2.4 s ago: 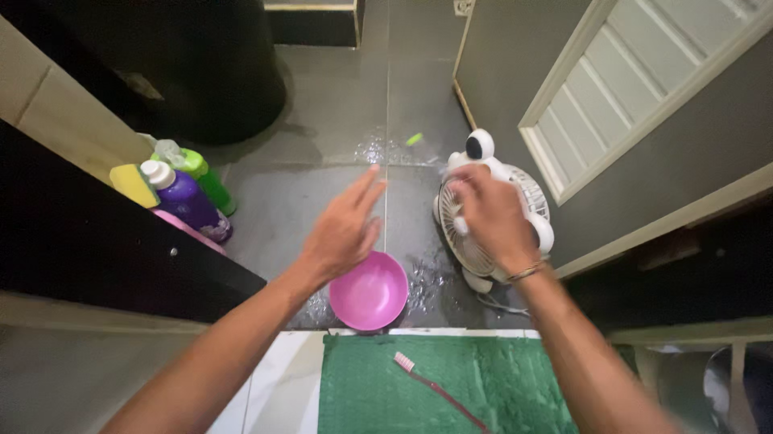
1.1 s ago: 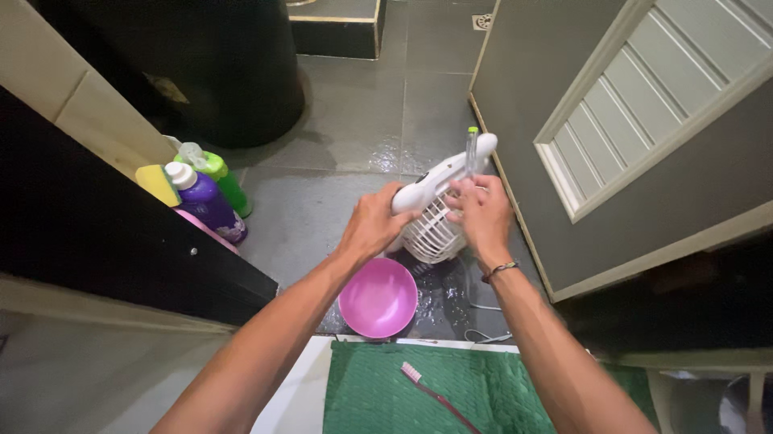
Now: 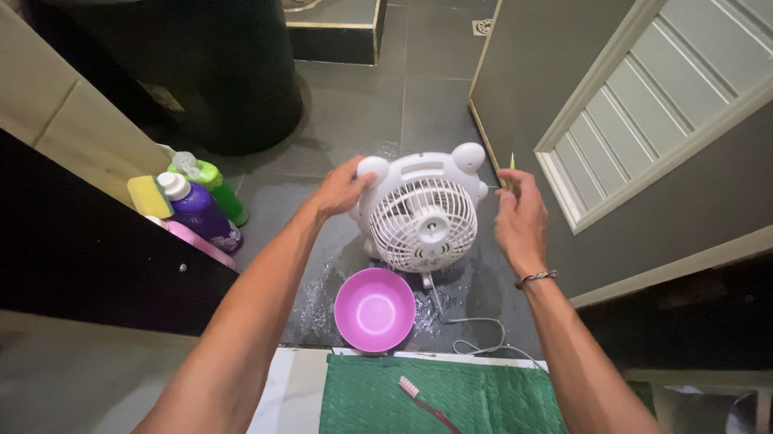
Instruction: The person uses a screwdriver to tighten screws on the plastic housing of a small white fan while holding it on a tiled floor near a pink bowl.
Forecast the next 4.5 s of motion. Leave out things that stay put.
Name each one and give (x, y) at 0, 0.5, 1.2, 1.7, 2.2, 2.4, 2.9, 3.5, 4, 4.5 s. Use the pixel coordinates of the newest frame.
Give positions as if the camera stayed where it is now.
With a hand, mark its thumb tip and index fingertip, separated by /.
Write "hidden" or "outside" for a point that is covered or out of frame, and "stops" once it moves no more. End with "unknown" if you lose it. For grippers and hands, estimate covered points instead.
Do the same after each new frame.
small white fan: (419, 215) (421, 208) (398, 213) (379, 232) (380, 236) stops
green and clear screwdriver: (512, 177) (416, 305) (472, 306) (518, 263) (508, 243) (489, 193) (453, 172) (440, 202) (427, 197) (427, 196)
pink plastic bowl: (374, 310) (374, 310) (411, 291) (502, 253) stops
left hand: (374, 176)/(372, 168) (376, 168)/(373, 152) (347, 174)/(344, 156) (323, 183)/(325, 170) (325, 191)/(329, 180) (324, 195)/(329, 184) (385, 190)/(378, 179) (403, 181)/(401, 171) (404, 185)/(402, 174) (406, 188)/(403, 184)
right hand: (503, 198)/(503, 182) (425, 338)/(397, 319) (456, 323)/(449, 310) (500, 279)/(501, 273) (485, 267)/(487, 249) (451, 212)/(466, 183) (418, 193)/(434, 172) (442, 210)/(438, 206) (426, 206)/(416, 198) (425, 209)/(422, 199)

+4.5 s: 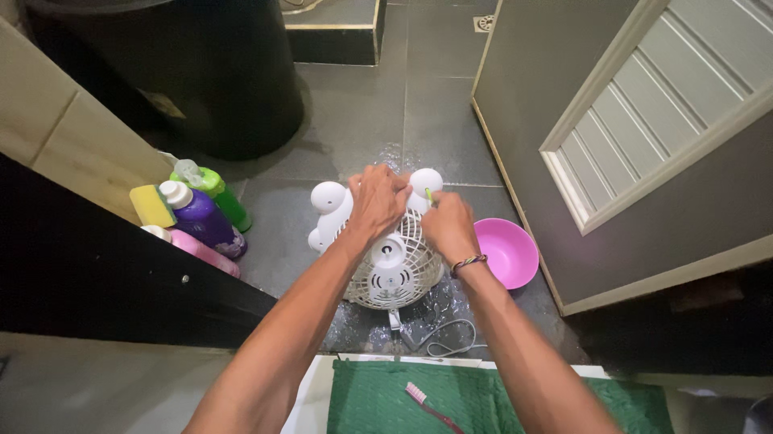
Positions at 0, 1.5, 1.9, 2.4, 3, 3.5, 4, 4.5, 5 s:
green and clear screwdriver: (431, 198) (435, 218) (436, 212) (433, 206) (441, 216) (437, 206) stops
right hand: (429, 211)/(426, 201) (425, 209)/(417, 213) (439, 204)/(417, 216) (430, 219)/(424, 220) (441, 209)/(434, 220) (438, 213)/(439, 229) (444, 214)/(430, 224) (435, 215)/(448, 226) (434, 221)/(443, 222)

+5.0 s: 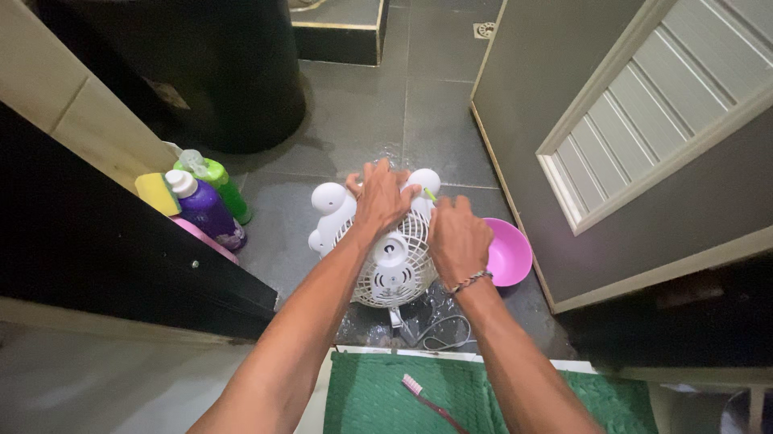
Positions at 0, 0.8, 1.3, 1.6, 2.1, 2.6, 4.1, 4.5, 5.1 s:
right hand: (435, 214)/(443, 216) (430, 210)/(437, 218) (432, 210)/(435, 212) (442, 217)/(447, 230) (442, 216)/(450, 229) (451, 211)/(446, 222) (433, 213)/(434, 226) (437, 208)/(438, 221) (432, 216)/(437, 221)

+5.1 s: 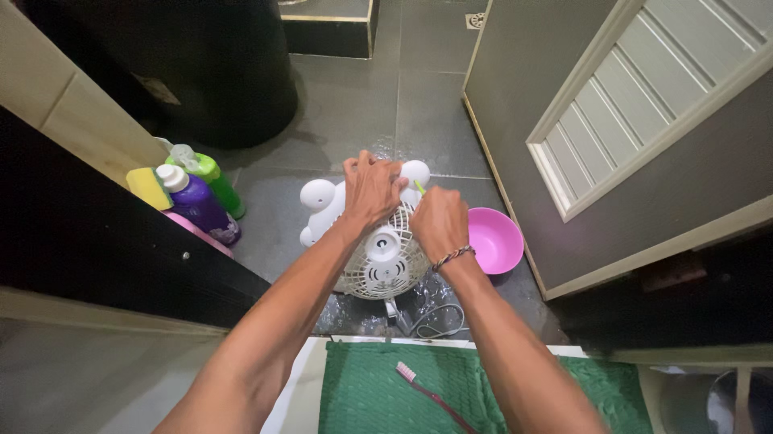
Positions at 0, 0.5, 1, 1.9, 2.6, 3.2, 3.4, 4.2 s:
green and clear screwdriver: (422, 189) (417, 190) (422, 190) (423, 191) (418, 189) (418, 187) (426, 212) (416, 190)
right hand: (422, 205)/(427, 209) (424, 213)/(428, 211) (426, 201)/(434, 210) (424, 204)/(432, 204) (422, 201)/(422, 197) (425, 193)/(419, 189) (422, 198)/(416, 198) (423, 192)/(426, 217)

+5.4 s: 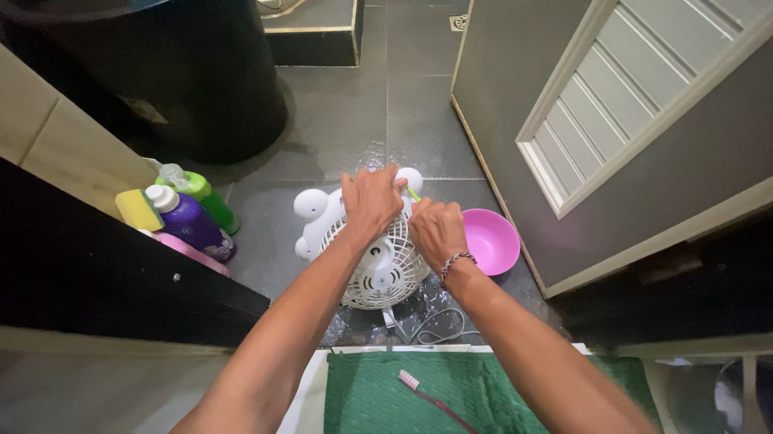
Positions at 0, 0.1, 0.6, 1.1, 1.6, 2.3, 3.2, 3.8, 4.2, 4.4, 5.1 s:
small white fan: (372, 247) (372, 247) (367, 252) (365, 254) (366, 252) (368, 246) (366, 243) (366, 235) (369, 251) (373, 264) (368, 265)
green and clear screwdriver: (415, 197) (414, 197) (416, 207) (412, 205) (403, 207) (438, 208) (412, 196) (334, 233) (343, 224) (351, 228) (349, 231)
left hand: (402, 181)/(397, 182) (401, 181)/(396, 183) (381, 185)/(379, 182) (369, 183)/(368, 180) (364, 178)/(365, 180) (393, 180)/(388, 175) (295, 223)/(299, 211) (298, 207)/(304, 208) (308, 196)/(314, 205) (316, 198)/(320, 215) (312, 212)/(325, 215)
right hand: (413, 208)/(428, 221) (413, 207)/(428, 219) (409, 217)/(420, 231) (421, 214)/(418, 220) (410, 213)/(410, 217) (426, 217)/(438, 218) (414, 208)/(419, 202) (341, 244)/(344, 236) (352, 234)/(357, 236) (362, 238)/(363, 232) (361, 238)/(359, 228)

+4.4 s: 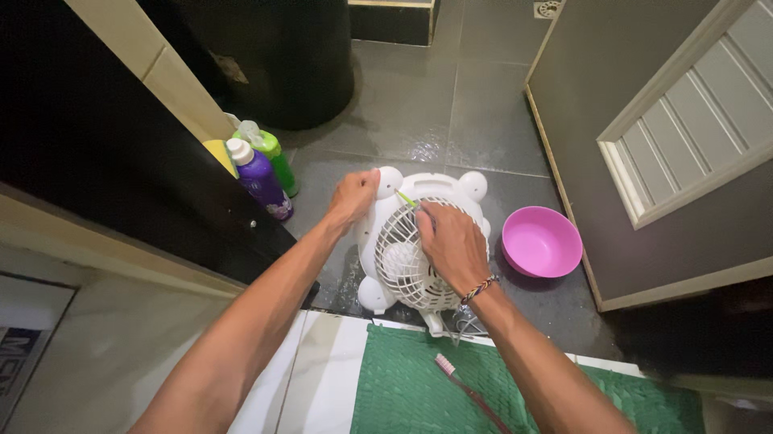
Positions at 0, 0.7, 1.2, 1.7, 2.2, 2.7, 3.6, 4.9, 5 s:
small white fan: (423, 246) (416, 247) (415, 249) (420, 248) (422, 249) (426, 252) (429, 254) (440, 256) (441, 257)
green and clear screwdriver: (412, 205) (409, 208) (407, 206) (392, 200) (397, 196) (411, 191) (415, 194) (435, 192) (435, 191)
left hand: (377, 173)/(376, 190) (369, 186)/(380, 192) (367, 187)/(378, 196) (370, 187)/(377, 198) (378, 184)/(385, 188) (387, 183)/(392, 188) (395, 184)/(399, 185) (410, 181)/(412, 182) (410, 182)/(412, 183)
right hand: (422, 216)/(423, 212) (420, 217)/(419, 207) (415, 212)/(414, 209) (398, 204)/(406, 212) (400, 201)/(412, 208) (420, 189)/(433, 200) (434, 208)/(438, 206) (450, 189)/(463, 199) (447, 189)/(459, 198)

